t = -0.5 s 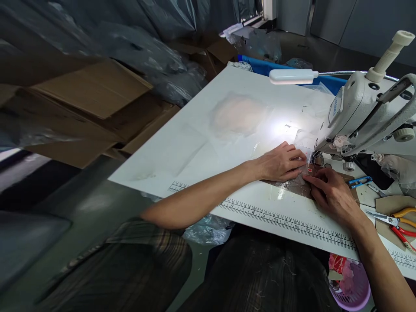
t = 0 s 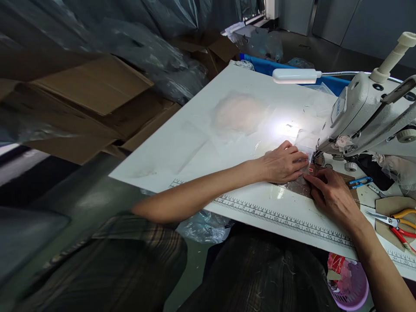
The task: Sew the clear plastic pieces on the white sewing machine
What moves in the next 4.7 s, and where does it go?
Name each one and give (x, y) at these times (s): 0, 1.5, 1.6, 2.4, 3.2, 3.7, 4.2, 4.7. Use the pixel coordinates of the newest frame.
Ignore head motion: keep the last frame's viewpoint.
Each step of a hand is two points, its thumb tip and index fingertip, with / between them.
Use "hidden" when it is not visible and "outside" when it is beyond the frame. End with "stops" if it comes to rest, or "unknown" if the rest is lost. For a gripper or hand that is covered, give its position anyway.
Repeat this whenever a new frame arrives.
clear plastic piece: (301, 175) (304, 161) (304, 160) (306, 161) (307, 157) (307, 153) (308, 152) (308, 148)
left hand: (302, 172)/(306, 166) (306, 164)/(311, 163) (307, 165)/(311, 163) (304, 175)/(302, 176) (299, 178)/(301, 175) (301, 177)/(304, 170) (304, 178)/(304, 165) (306, 177)/(306, 161)
right hand: (314, 186)/(303, 176) (314, 183)/(305, 171) (315, 181)/(306, 170) (318, 179)/(308, 170) (317, 179)/(309, 167) (316, 177)/(310, 166) (316, 177)/(310, 166) (332, 159)/(323, 173)

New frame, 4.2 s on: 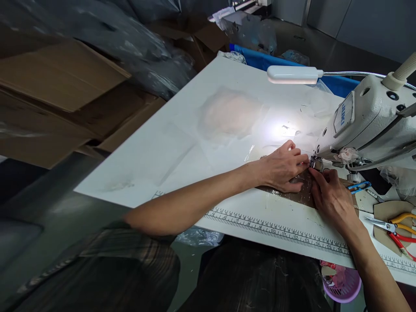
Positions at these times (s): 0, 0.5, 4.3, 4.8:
clear plastic piece: (307, 156) (307, 152) (320, 99) hidden
left hand: (302, 184)/(302, 169) (304, 183)/(304, 165) (319, 115)/(319, 114) (297, 127)/(290, 131)
right hand: (315, 182)/(309, 170) (332, 166)/(323, 178) (324, 190)/(318, 185) (325, 190)/(318, 184)

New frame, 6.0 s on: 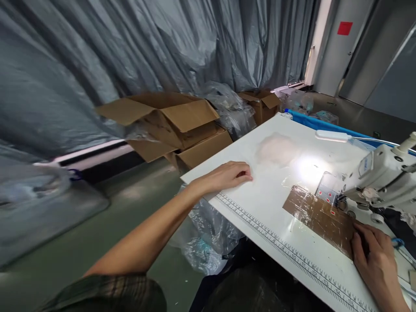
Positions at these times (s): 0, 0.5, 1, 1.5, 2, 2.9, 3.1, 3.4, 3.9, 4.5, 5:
clear plastic piece: (248, 183) (323, 226) (322, 224) (327, 226) (317, 210) (327, 216) stops
left hand: (255, 178)/(247, 181) (332, 225)/(331, 217) (327, 220)/(323, 218) (327, 225)/(330, 216) (327, 195)/(325, 194) (326, 222)/(321, 221) (325, 216)/(321, 218) (321, 218)/(317, 222) (323, 217)/(321, 220) (322, 217)/(319, 221) (322, 221)/(320, 223)
right hand: (355, 235)/(351, 223) (358, 233)/(353, 224) (355, 235)/(352, 220) (335, 230)/(328, 223) (328, 216)/(326, 212) (343, 216)/(332, 205) (347, 216)/(337, 206) (336, 220)/(328, 207) (343, 222)/(332, 208) (340, 224)/(330, 210) (341, 225)/(330, 212)

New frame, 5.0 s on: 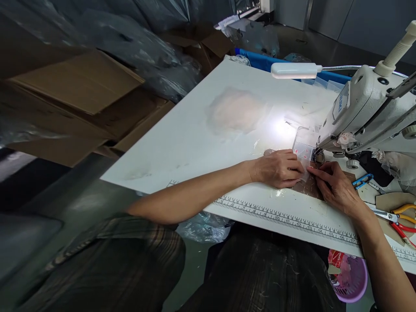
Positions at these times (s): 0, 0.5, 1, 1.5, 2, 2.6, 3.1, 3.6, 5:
clear plastic piece: (302, 172) (301, 171) (302, 170) (301, 171) (304, 172) (305, 164) (306, 160) stops
left hand: (300, 179)/(298, 180) (301, 180)/(300, 179) (300, 180)/(304, 166) (300, 179)/(303, 166) (305, 173)/(305, 164) (306, 165)/(311, 158) (306, 166)/(310, 160) (302, 169)/(305, 170) (304, 172)/(300, 176)
right hand: (317, 178)/(306, 168) (315, 187)/(302, 177) (316, 187)/(302, 180) (315, 186)/(301, 180) (316, 186)/(301, 179) (317, 180)/(305, 170) stops

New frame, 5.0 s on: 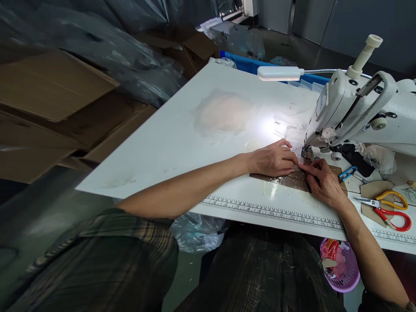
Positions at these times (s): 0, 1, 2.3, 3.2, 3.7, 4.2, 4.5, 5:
clear plastic piece: (295, 155) (295, 155) (296, 151) (296, 145) (297, 141) (296, 139) (297, 139) (298, 133)
left hand: (294, 168)/(291, 172) (295, 168)/(292, 173) (292, 174)/(292, 173) (293, 173)/(295, 164) (295, 171)/(296, 159) (296, 171)/(297, 154) (297, 171)/(298, 152) (296, 165)/(306, 143)
right hand: (308, 174)/(296, 165) (308, 174)/(296, 166) (307, 173)/(297, 165) (306, 171)/(299, 161) (311, 167)/(303, 160) (317, 149)/(314, 164) (316, 161)/(316, 160) (316, 165)/(315, 162)

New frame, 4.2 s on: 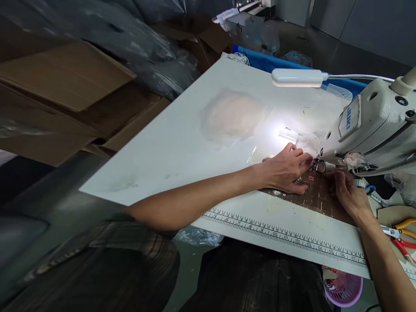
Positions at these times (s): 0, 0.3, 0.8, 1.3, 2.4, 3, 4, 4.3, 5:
clear plastic piece: hidden hidden hidden hidden (273, 164) (277, 176) (283, 211) (289, 200) (239, 164)
left hand: (307, 186)/(309, 165) (307, 185)/(310, 163) (307, 179)/(319, 155) (300, 117)/(299, 122) (268, 157)/(267, 162) (268, 147)/(266, 150) (274, 190)/(273, 191) (219, 147)/(216, 150) (182, 147)/(186, 133)
right hand: (334, 167)/(327, 179) (331, 178)/(329, 174) (329, 181)/(328, 175) (326, 185)/(321, 176) (324, 185)/(320, 176) (324, 185)/(321, 175) (302, 204)/(302, 208) (302, 189)/(303, 195) (248, 159)/(246, 145)

